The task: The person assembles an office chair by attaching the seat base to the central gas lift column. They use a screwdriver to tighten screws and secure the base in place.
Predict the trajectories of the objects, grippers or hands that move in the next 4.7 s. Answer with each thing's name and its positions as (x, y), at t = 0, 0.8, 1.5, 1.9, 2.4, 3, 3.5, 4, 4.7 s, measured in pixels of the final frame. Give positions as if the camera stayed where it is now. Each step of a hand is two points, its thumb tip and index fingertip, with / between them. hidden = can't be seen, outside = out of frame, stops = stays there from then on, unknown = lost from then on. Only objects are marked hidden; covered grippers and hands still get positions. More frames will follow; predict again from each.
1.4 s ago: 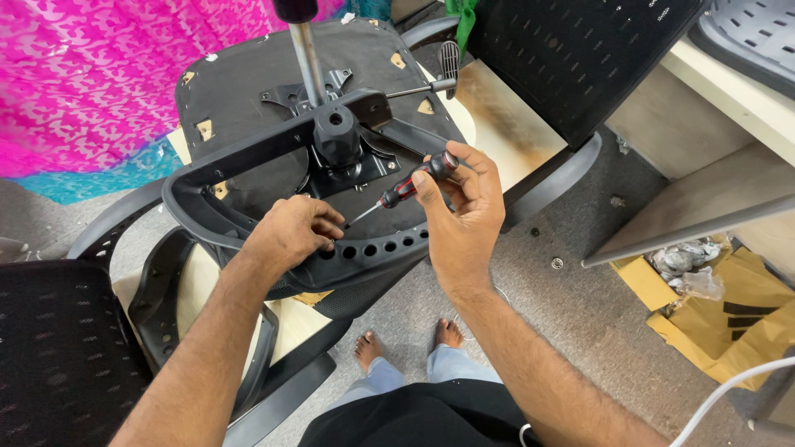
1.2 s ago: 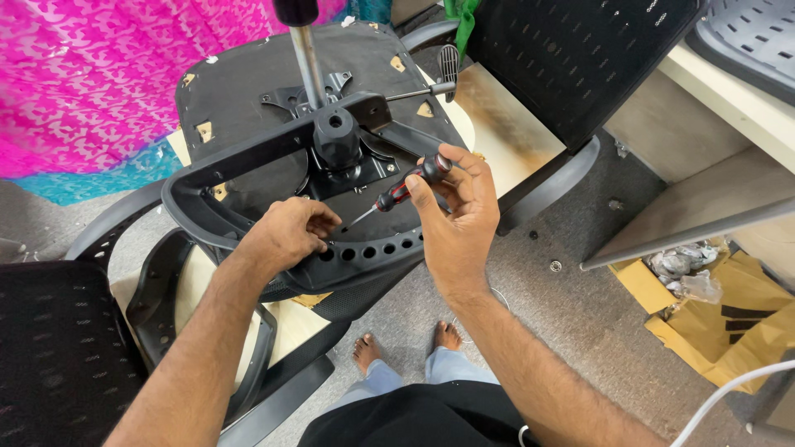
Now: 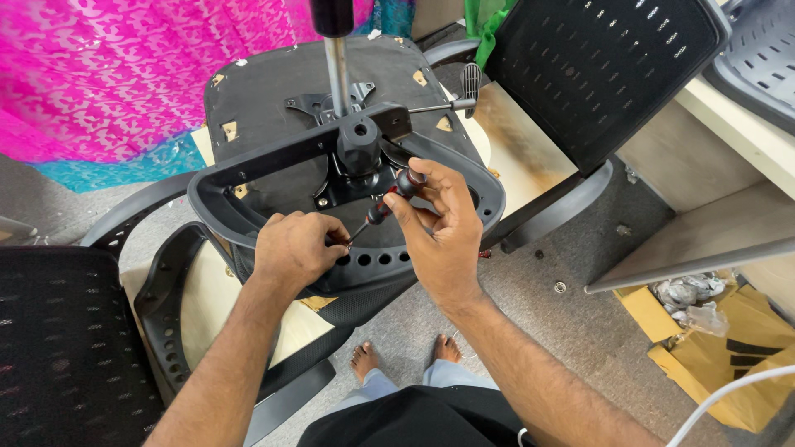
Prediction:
red and black screwdriver: (388, 202) (385, 207) (377, 206) (360, 211) (372, 207) (362, 208) (374, 208) (379, 204) (382, 202)
right hand: (390, 205)/(411, 165) (386, 209)/(403, 173) (370, 217)/(383, 183) (356, 234)/(362, 184) (364, 228)/(377, 179) (357, 225)/(364, 179) (367, 223)/(385, 177) (376, 220)/(396, 171) (382, 217)/(399, 167)

